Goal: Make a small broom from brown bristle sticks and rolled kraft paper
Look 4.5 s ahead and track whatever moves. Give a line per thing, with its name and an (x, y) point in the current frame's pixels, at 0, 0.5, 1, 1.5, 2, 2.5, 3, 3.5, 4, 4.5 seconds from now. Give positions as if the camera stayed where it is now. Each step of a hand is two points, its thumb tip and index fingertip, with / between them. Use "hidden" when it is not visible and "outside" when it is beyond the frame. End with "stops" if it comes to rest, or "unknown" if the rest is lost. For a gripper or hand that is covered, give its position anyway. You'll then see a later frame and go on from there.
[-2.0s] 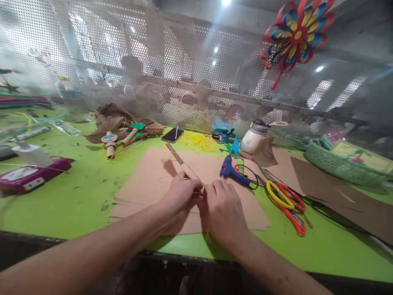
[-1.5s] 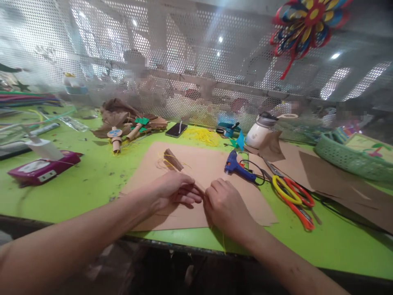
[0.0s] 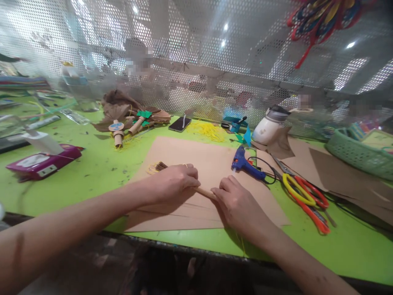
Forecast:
left hand: (197, 187)/(195, 196) (198, 196)/(200, 195) (203, 208)/(209, 189) (201, 205)/(206, 187) (203, 199)/(207, 192) (205, 197)/(207, 194) (203, 197)/(207, 196) (204, 197)/(207, 196) (201, 198)/(202, 197) (201, 200)/(201, 198)

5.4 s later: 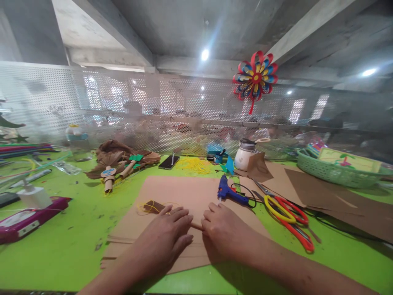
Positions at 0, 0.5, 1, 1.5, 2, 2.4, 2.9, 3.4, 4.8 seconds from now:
small broom with brown bristles and kraft paper handle: (189, 223) (186, 220) (187, 222) (183, 219) (185, 221) (187, 219) (193, 219) (196, 197) (194, 192)
yellow string: (146, 207) (146, 207) (148, 208) (149, 207) (150, 208) (142, 201) (149, 189) (157, 175) (179, 153)
left hand: (192, 234)/(193, 231) (193, 236)/(195, 229) (191, 230)/(194, 221) (183, 237)/(178, 248) (180, 227)/(182, 232) (185, 217)/(191, 220) (190, 215)/(192, 220) (194, 195)/(196, 191) (194, 185)/(197, 184)
right hand: (207, 230)/(208, 237) (202, 230)/(204, 236) (204, 228)/(207, 232) (206, 229)/(209, 233) (206, 230)/(208, 233) (205, 228)/(208, 232) (208, 223)/(212, 230) (213, 208)/(209, 210) (193, 210)/(193, 222)

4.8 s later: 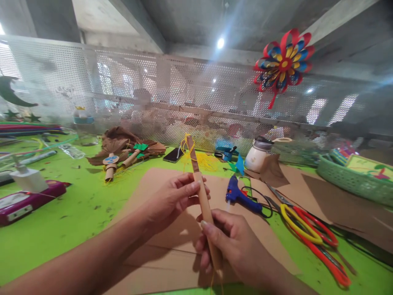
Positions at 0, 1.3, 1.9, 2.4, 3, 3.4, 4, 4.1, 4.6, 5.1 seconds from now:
small broom with brown bristles and kraft paper handle: (202, 195) (209, 217) (210, 217) (202, 215) (208, 222) (208, 223) (206, 224) (204, 224) (201, 219) (207, 223)
yellow string: (187, 146) (224, 168) (224, 166) (216, 165) (222, 169) (222, 175) (220, 177) (216, 176) (213, 170) (219, 176)
left hand: (202, 187)/(206, 185) (217, 216)/(222, 225) (218, 217)/(223, 224) (210, 204)/(216, 202) (217, 212)/(218, 206) (219, 217)/(216, 211) (216, 216)/(216, 211) (213, 210)/(213, 209) (206, 202)/(212, 204) (214, 216)/(217, 212)
right hand: (199, 220)/(198, 232) (222, 206)/(216, 212) (224, 207)/(221, 217) (225, 240)/(239, 261) (222, 207)/(216, 207) (225, 207)/(219, 217) (221, 216)/(220, 229) (224, 214)/(220, 225) (226, 223)/(236, 228) (220, 209)/(213, 212)

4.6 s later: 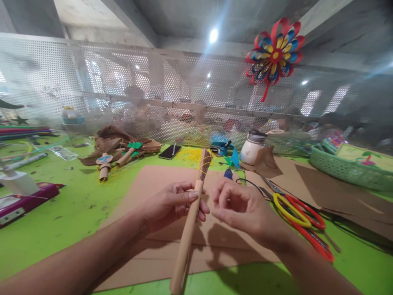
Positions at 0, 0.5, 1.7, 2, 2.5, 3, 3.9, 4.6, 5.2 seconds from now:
small broom with brown bristles and kraft paper handle: (193, 211) (199, 215) (198, 218) (198, 218) (196, 214) (191, 195) (193, 194) (193, 196) (193, 198)
yellow string: (204, 164) (210, 169) (208, 172) (209, 173) (204, 171) (194, 167) (196, 167) (197, 169) (197, 171)
left hand: (198, 195)/(204, 196) (206, 207)/(209, 204) (207, 207)/(206, 203) (208, 210)/(206, 205) (204, 202)/(202, 198) (196, 187)/(196, 186) (196, 188)/(194, 189) (198, 192)/(196, 191) (197, 192)/(195, 193)
right hand: (215, 213)/(225, 217) (212, 200)/(205, 204) (214, 202)/(210, 209) (212, 200)/(207, 206) (213, 200)/(211, 207) (214, 193)/(219, 206) (216, 197)/(218, 208) (213, 203)/(217, 213) (207, 210)/(214, 220)

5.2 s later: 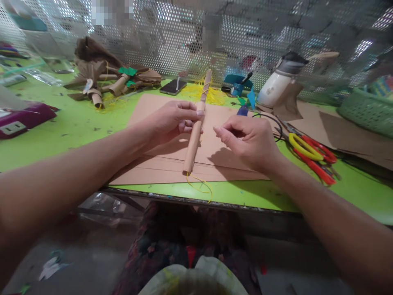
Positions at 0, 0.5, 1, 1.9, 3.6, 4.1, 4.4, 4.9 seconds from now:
small broom with brown bristles and kraft paper handle: (198, 122) (198, 112) (186, 104) (208, 115) (308, 94) (286, 106) (272, 112) (256, 113)
yellow string: (205, 87) (187, 49) (164, 39) (104, 75) (223, 78) outside outside (182, 5)
left hand: (203, 117)/(201, 116) (205, 99)/(202, 99) (192, 87)/(187, 91) (49, 15)/(61, 23) outside unknown
right hand: (215, 130)/(221, 142) (208, 120)/(206, 130) (191, 134)/(195, 150) (244, 130)/(243, 137) (366, 128)/(308, 148) (338, 144)/(288, 161) (316, 149)/(279, 163) (290, 145)/(268, 156)

